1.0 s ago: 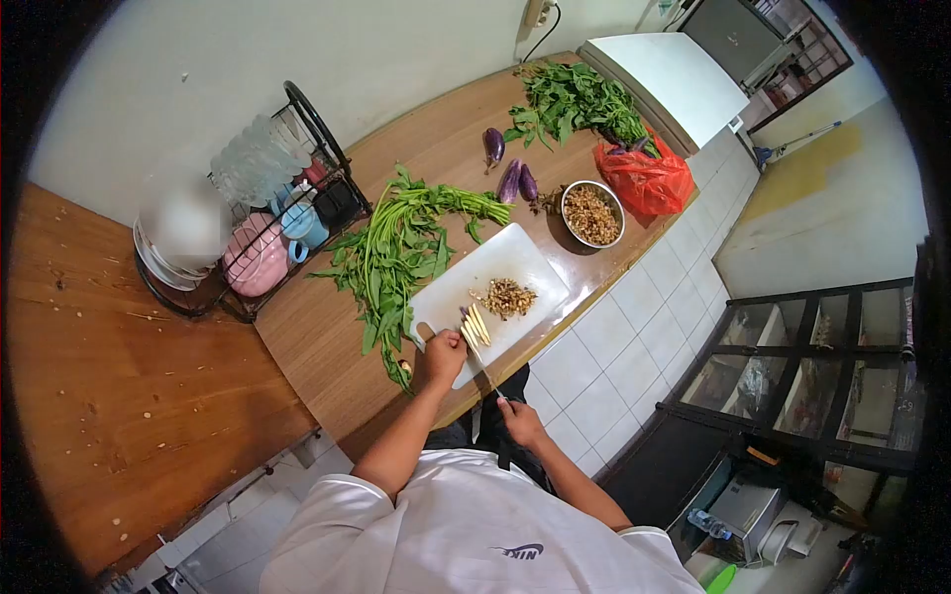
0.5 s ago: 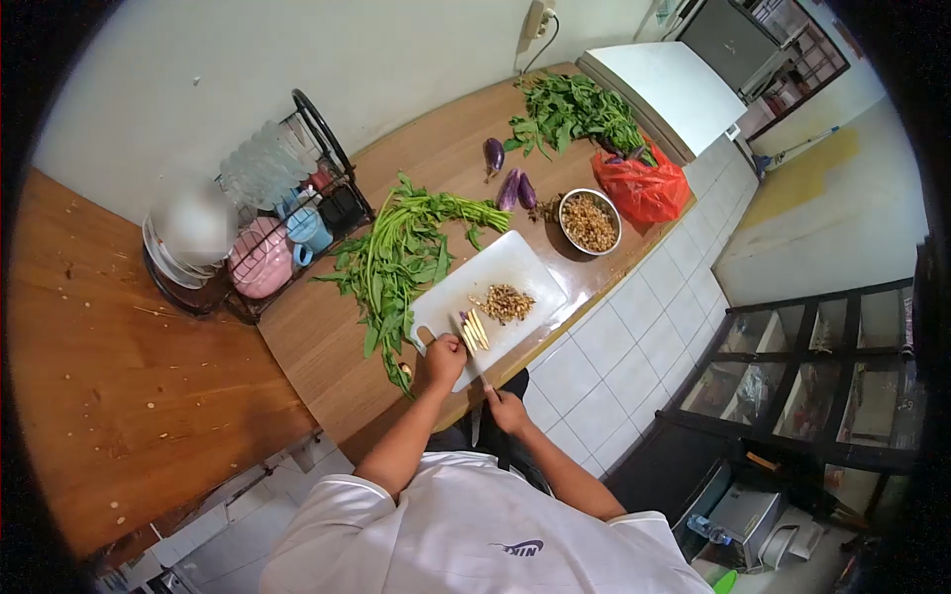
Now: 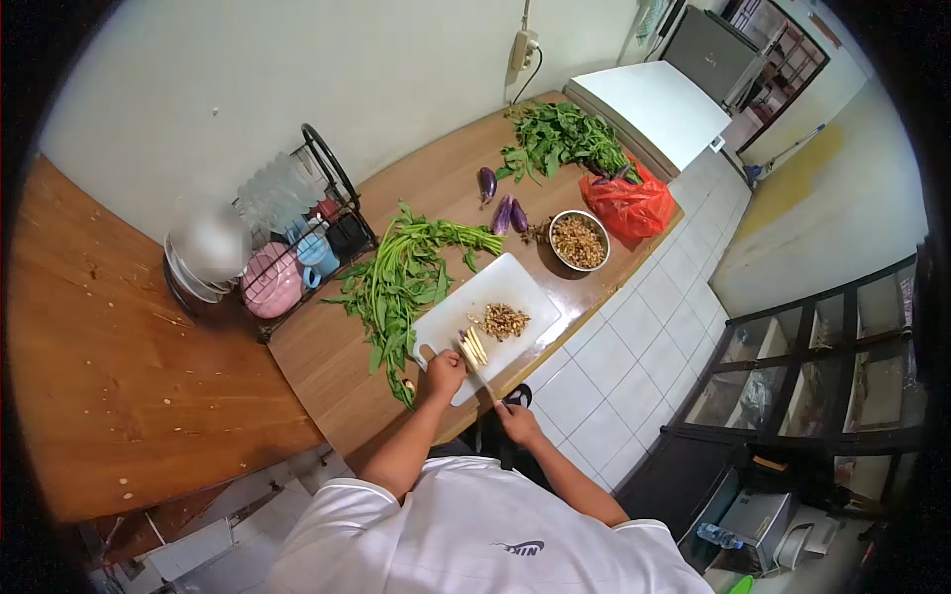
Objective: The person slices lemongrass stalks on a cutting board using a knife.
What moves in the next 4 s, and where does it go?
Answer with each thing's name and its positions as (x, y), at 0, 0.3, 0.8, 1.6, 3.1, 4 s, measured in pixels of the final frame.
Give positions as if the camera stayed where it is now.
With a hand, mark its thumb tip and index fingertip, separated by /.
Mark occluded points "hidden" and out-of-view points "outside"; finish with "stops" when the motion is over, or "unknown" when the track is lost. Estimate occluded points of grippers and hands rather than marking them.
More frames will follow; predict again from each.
kitchen knife: (481, 380) (501, 384) (525, 382) (547, 385) (506, 365) (501, 368)
left hand: (461, 358)/(459, 358) (465, 358)/(460, 353) (494, 366)/(488, 355) (480, 361)/(477, 355) (473, 347)/(467, 345) (473, 347)/(466, 343)
right hand: (495, 401)/(502, 414) (515, 409)/(528, 414) (541, 407)/(554, 405) (565, 412)/(574, 413) (520, 386)/(526, 398) (519, 389)/(524, 404)

